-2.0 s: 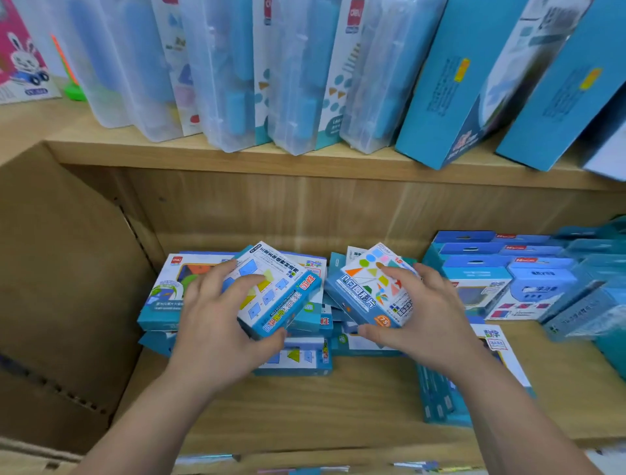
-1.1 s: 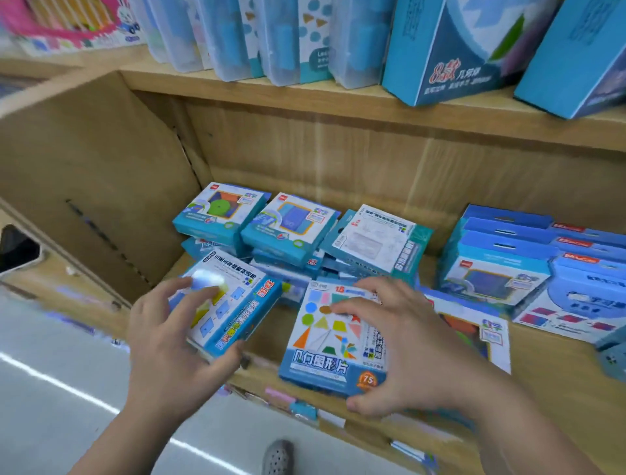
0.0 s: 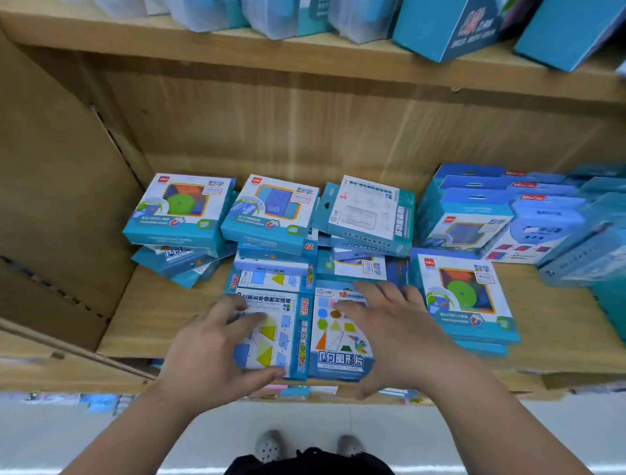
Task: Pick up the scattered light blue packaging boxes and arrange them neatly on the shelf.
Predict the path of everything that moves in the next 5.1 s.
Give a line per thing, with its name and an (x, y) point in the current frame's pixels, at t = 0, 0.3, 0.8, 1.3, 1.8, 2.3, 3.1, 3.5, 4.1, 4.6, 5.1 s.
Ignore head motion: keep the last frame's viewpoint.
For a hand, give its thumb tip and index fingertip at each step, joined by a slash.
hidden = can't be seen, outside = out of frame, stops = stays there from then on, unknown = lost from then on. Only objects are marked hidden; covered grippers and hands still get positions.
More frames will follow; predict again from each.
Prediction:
Deli counting sticks box marked 50: (273, 211) (273, 211) (273, 209) (272, 204) (283, 174) (436, 185) (547, 234) (524, 244) (484, 239) (481, 233) (481, 233)
left hand: (281, 369)/(260, 325) (275, 323)/(260, 301) (243, 217)/(222, 202) (250, 213)/(232, 201) (255, 195)/(240, 172) (393, 217)/(390, 165) (518, 300)/(465, 261) (525, 316)/(477, 261) (473, 239)/(465, 209) (453, 230)/(452, 203) (226, 226)/(216, 209)
right hand: (345, 394)/(333, 297) (319, 325)/(330, 285) (289, 228)/(303, 207) (297, 219)/(288, 196) (318, 205)/(334, 173) (471, 188)/(483, 164) (562, 243)/(578, 223) (542, 252)/(556, 234) (513, 239)/(515, 220) (541, 208)/(523, 202) (333, 206)/(327, 213)

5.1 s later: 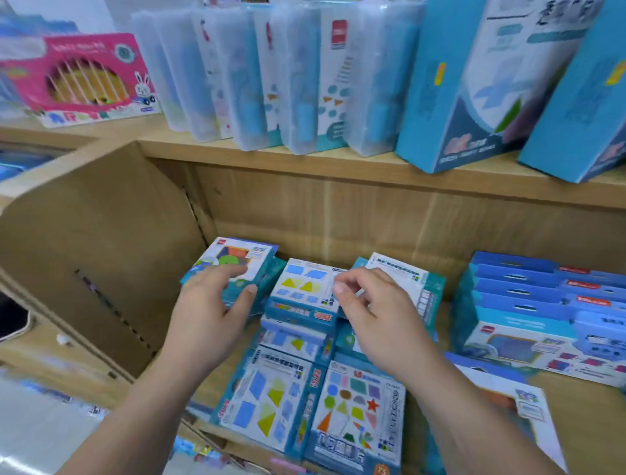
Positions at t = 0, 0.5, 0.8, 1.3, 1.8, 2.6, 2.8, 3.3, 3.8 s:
Deli box with green disc window: (231, 264) (236, 268) (236, 267) (258, 259) (439, 382) (511, 426) (491, 416) stops
white and teal function ruler box: (403, 284) (403, 284) (403, 284) (403, 284) (403, 284) (403, 284) (403, 284) (384, 289) (381, 289)
left hand: (248, 288)/(245, 273) (212, 273)/(210, 260) (218, 272)/(213, 261) (230, 259)/(227, 236) (402, 355)/(396, 336) (480, 406)/(470, 370) (410, 342)/(397, 316) (375, 306)/(360, 293) (249, 274)/(225, 251)
right hand: (338, 284)/(333, 289) (251, 268)/(262, 265) (238, 270)/(243, 276) (280, 261)/(284, 244) (464, 362)/(487, 364) (523, 391)/(548, 379) (476, 347)/(490, 321) (383, 331)/(398, 276) (369, 317)/(386, 250)

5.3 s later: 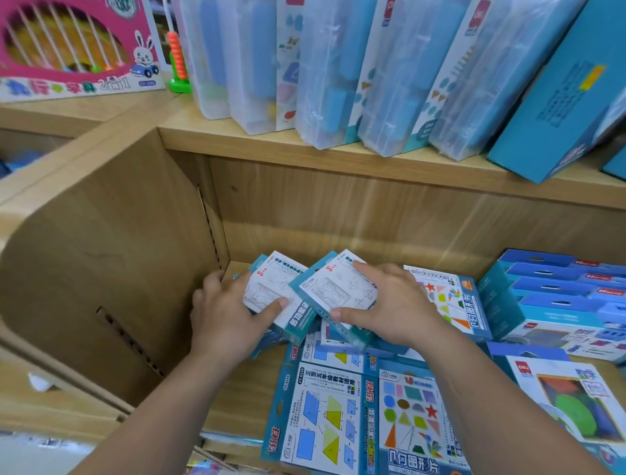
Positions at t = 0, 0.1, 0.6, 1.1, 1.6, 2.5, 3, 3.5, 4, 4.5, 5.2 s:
white and teal function ruler box: (337, 289) (327, 287) (278, 280) (279, 272) (321, 403) (348, 424) (343, 421) stops
white and teal function ruler box: (281, 292) (276, 294) (265, 312) (270, 302) (312, 430) (335, 460) (333, 454) (333, 454) (333, 454) (333, 454) hidden
teal box with blue and yellow polygons: (371, 303) (371, 303) (371, 303) (371, 303) (371, 303) (371, 303) (379, 305) (338, 288) (291, 279) (261, 277) (241, 277)
blue box with multicolored shapes: (450, 299) (450, 299) (450, 299) (450, 299) (450, 299) (450, 299) (435, 301) (404, 291) (368, 287) (358, 295) (328, 290)
blue box with multicolored shapes: hidden hidden hidden hidden (273, 297) (273, 297) (273, 297) (259, 289) (235, 295) (214, 320) (214, 320)
left hand: (283, 298)/(253, 272) (270, 298)/(238, 270) (261, 295)/(253, 276) (266, 270)/(232, 232) (293, 381)/(312, 334) (344, 381)/(311, 353) (396, 358)/(388, 278) (357, 332)/(349, 259) (318, 328)/(324, 260) (294, 324)/(292, 256) (369, 319)/(373, 272)
right hand: (330, 310)/(353, 258) (322, 299)/(343, 255) (280, 284)/(300, 244) (295, 266)/(308, 229) (346, 373)/(355, 328) (378, 353)/(381, 329) (436, 354)/(427, 272) (413, 289)/(436, 266) (382, 285)/(416, 268) (367, 297)/(384, 284) (411, 342)/(427, 305)

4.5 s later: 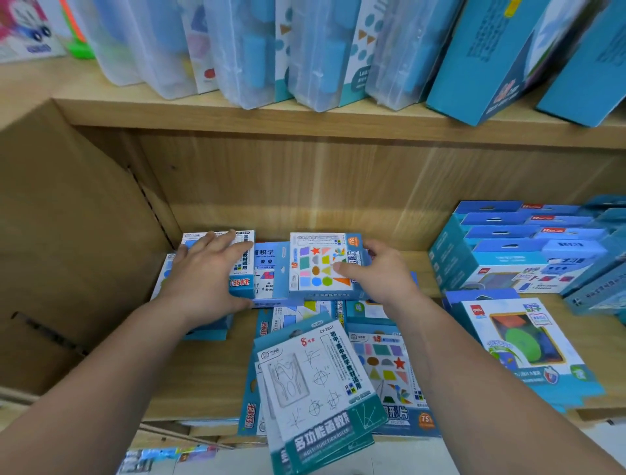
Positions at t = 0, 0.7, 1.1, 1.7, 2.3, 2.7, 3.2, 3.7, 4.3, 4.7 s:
teal box with blue and yellow polygons: (219, 260) (198, 262) stops
blue box with multicolored shapes: (323, 265) (293, 264) (267, 262) stops
periwinkle blue area learner box: (271, 272) (271, 272) (376, 270) (380, 249) (377, 245) (397, 241) (521, 207) outside (612, 288) (590, 281)
Deli box with green disc window: (370, 310) (370, 310) (396, 293) (398, 269) (424, 242) (424, 235) (447, 232) (473, 229) stops
left hand: (259, 302)/(250, 234) (332, 286)/(333, 239) (358, 298)/(381, 263) (360, 284)/(377, 224) (370, 282)/(369, 223) (391, 281)/(384, 215) (501, 252)/(454, 160) (606, 216)/outside (567, 275)/(561, 257) (571, 259)/(556, 237)
right hand: (329, 265)/(345, 251) (376, 302)/(390, 265) (397, 330)/(391, 267) (394, 294)/(398, 228) (434, 228)/(412, 213) (427, 219)/(427, 196) (478, 221)/(477, 213) outside (617, 290)/outside (581, 295)/(593, 284)

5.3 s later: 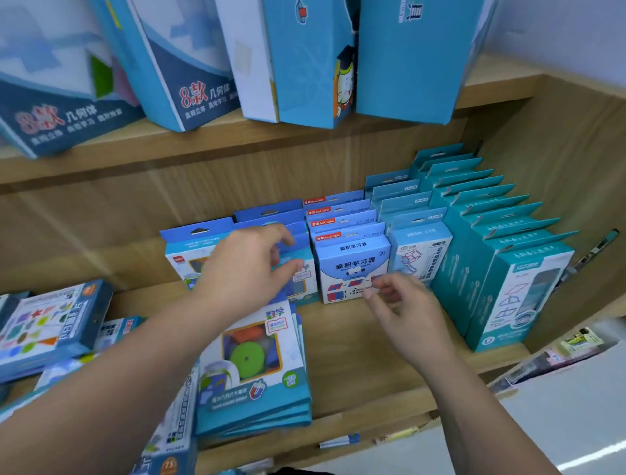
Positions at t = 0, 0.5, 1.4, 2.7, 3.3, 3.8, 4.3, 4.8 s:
Deli box with green disc window: (249, 362) (249, 359) (112, 276) (56, 273) stops
Deli box with green disc window: hidden hidden (247, 370) (220, 373) (112, 357) (97, 297) (145, 288) (48, 294)
Deli box with green disc window: hidden hidden hidden hidden (242, 388) (242, 388) (251, 376) (247, 375)
left hand: (300, 259)/(290, 241) (222, 332)/(214, 328) (133, 273)/(108, 254) (204, 326)/(196, 324) (161, 330)/(162, 320) (142, 288)/(136, 276) (177, 280)/(170, 269) (213, 336)/(205, 330)
right hand: (366, 291)/(371, 288) (272, 334)/(280, 330) (201, 270)/(190, 249) (245, 356)/(283, 323) (212, 333)/(223, 285) (244, 349)/(270, 307) (255, 367)/(288, 337) (254, 371)/(282, 326)

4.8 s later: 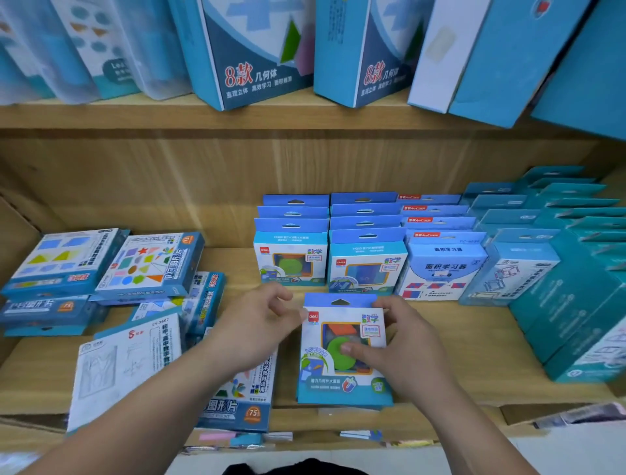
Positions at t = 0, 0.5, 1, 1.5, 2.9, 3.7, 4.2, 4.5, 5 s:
Deli box with green disc window: (343, 351) (307, 310) (271, 263) (291, 264) (293, 238) stops
Deli box with green disc window: hidden (339, 375) (339, 356) (341, 355) (302, 298) (293, 275) (294, 276) (294, 277) (287, 279)
left hand: (309, 307)/(297, 300) (282, 297)/(279, 277) (254, 258)/(249, 239) (272, 258)/(256, 247) (279, 304)/(278, 279) (274, 278)/(274, 260) (277, 282)/(266, 260) (273, 286)/(258, 255) (131, 316)/(126, 298)
right hand: (341, 348)/(369, 312) (322, 309)/(340, 270) (340, 328)/(365, 298) (343, 354)/(365, 325) (321, 302)/(335, 270) (317, 285)/(332, 264) (318, 293)/(333, 270) (322, 291)/(335, 283) (239, 334)/(254, 327)

